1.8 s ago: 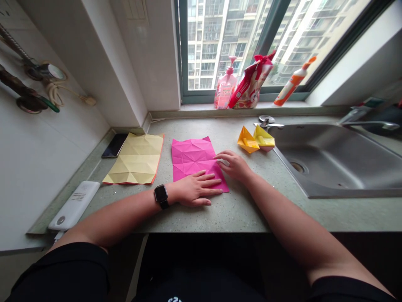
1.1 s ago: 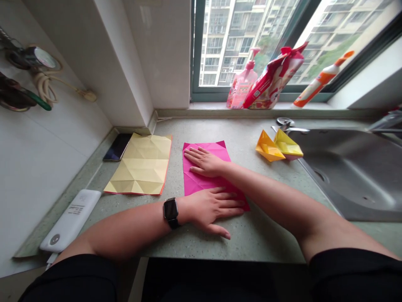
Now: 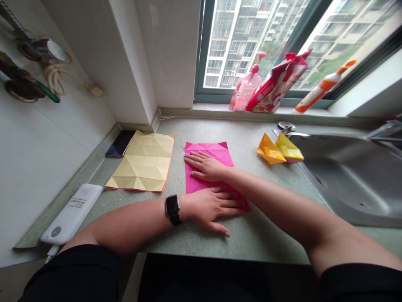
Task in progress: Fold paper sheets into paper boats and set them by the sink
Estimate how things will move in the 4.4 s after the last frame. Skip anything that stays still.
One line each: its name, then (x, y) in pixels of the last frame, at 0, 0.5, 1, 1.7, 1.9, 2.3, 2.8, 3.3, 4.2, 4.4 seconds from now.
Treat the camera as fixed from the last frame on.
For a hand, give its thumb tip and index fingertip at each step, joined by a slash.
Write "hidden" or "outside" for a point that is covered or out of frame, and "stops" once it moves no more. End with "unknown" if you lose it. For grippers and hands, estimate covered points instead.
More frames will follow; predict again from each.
pink paper sheet: (213, 174) (214, 174) (214, 173) (214, 173) (214, 174) (215, 174) (214, 175) (215, 175) (215, 164) (216, 165)
left hand: (229, 238)/(246, 214) (230, 237)/(244, 215) (229, 235)/(245, 215) (219, 191)/(225, 178) (224, 233)/(238, 213) (204, 215)/(216, 199) (193, 214)/(202, 204) (191, 197)/(196, 200) (191, 173)/(187, 165) (198, 188)/(197, 174)
right hand: (190, 176)/(182, 161) (193, 156)/(193, 143) (223, 159)/(217, 152) (224, 162)/(218, 155) (223, 162)/(219, 154) (223, 163)/(220, 154) (224, 163)/(222, 153) (228, 161)/(226, 149) (236, 171)/(227, 170) (240, 171)/(228, 168)

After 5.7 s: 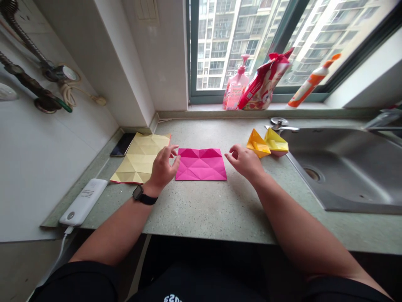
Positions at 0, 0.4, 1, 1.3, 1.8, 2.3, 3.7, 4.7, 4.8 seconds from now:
pink paper sheet: (200, 165) (201, 165) (200, 165) (199, 166) (201, 166) (205, 167) (209, 170) (213, 167) (214, 165)
left hand: (177, 157)/(179, 149) (201, 172)/(201, 156) (203, 181)/(199, 157) (196, 181)/(193, 157) (185, 181)/(185, 158) (187, 183)/(193, 159) (199, 185)/(203, 179) (201, 175)/(203, 177) (201, 173)/(204, 175)
right hand: (225, 154)/(227, 155) (204, 164)/(199, 157) (200, 178)/(198, 158) (202, 182)/(199, 158) (217, 179)/(214, 155) (220, 161)/(218, 153) (221, 167)/(219, 161) (226, 170)/(223, 160) (228, 170)/(225, 160)

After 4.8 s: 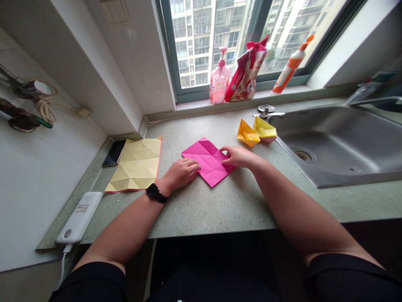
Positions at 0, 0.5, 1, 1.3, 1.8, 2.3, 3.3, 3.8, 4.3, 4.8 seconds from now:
pink paper sheet: (208, 161) (205, 155) (202, 157) (203, 165) (196, 170) (199, 157) stops
left hand: (196, 171)/(199, 172) (185, 157)/(188, 156) (189, 159)/(188, 160) (190, 159)/(190, 156) (186, 153)/(189, 156) (185, 157)/(187, 153) (186, 167)/(191, 166) (189, 167)/(182, 149) (191, 166)/(192, 155) (200, 173)/(201, 161)
right hand: (222, 164)/(218, 154) (226, 138)/(213, 148) (214, 149)/(209, 145) (211, 149)/(207, 148) (204, 168)/(200, 165) (207, 158)/(205, 157) (212, 162)/(210, 165) (211, 162)/(208, 151) (210, 156)/(207, 146) (203, 165)/(205, 148)

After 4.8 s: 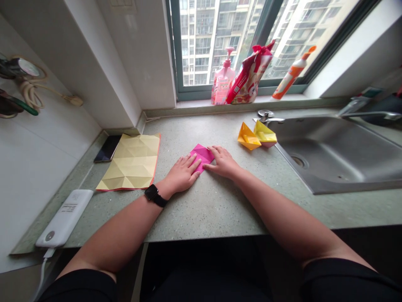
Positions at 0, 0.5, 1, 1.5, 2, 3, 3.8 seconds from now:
left hand: (199, 173)/(200, 161) (199, 174)/(203, 163) (203, 177)/(209, 166) (208, 179)/(209, 165) (195, 190)/(200, 181) (184, 161)/(186, 159) (185, 164)/(183, 157)
right hand: (203, 166)/(205, 148) (211, 158)/(219, 142) (208, 158)/(211, 143) (207, 160)/(211, 145) (208, 159)/(211, 145) (219, 147)/(216, 142) (207, 164)/(202, 166)

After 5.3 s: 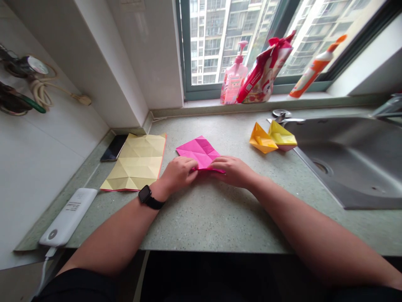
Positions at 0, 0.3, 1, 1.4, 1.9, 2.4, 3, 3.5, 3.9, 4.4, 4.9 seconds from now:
pink paper sheet: (201, 154) (196, 158) (197, 164) (198, 164) (198, 162) (199, 162) (198, 161) (199, 163) (200, 163) stops
left hand: (196, 171)/(196, 173) (199, 175)/(201, 171) (201, 174)/(202, 174) (203, 178)/(207, 173) (202, 180)/(209, 176) (203, 179)/(210, 174) (207, 181)/(212, 176) (199, 190)/(202, 188) (197, 189)/(202, 188) (198, 186)/(204, 188) (195, 180)/(205, 177)
right hand: (211, 174)/(207, 173) (219, 169)/(213, 168) (214, 163)/(210, 160) (210, 169)/(207, 158) (214, 167)/(216, 148) (224, 153)/(224, 142) (218, 164)/(212, 168) (205, 176)/(206, 164) (215, 165)/(218, 148) (215, 162)/(208, 161) (210, 171)/(205, 172)

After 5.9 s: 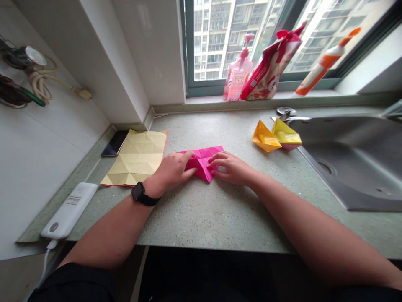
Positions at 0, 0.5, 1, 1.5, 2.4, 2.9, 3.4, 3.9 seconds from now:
left hand: (194, 169)/(194, 158) (197, 168)/(198, 166) (202, 174)/(204, 172) (203, 177)/(206, 178) (206, 185)/(209, 186) (206, 188)/(204, 180) (195, 177)/(190, 175) (212, 189)/(206, 168)

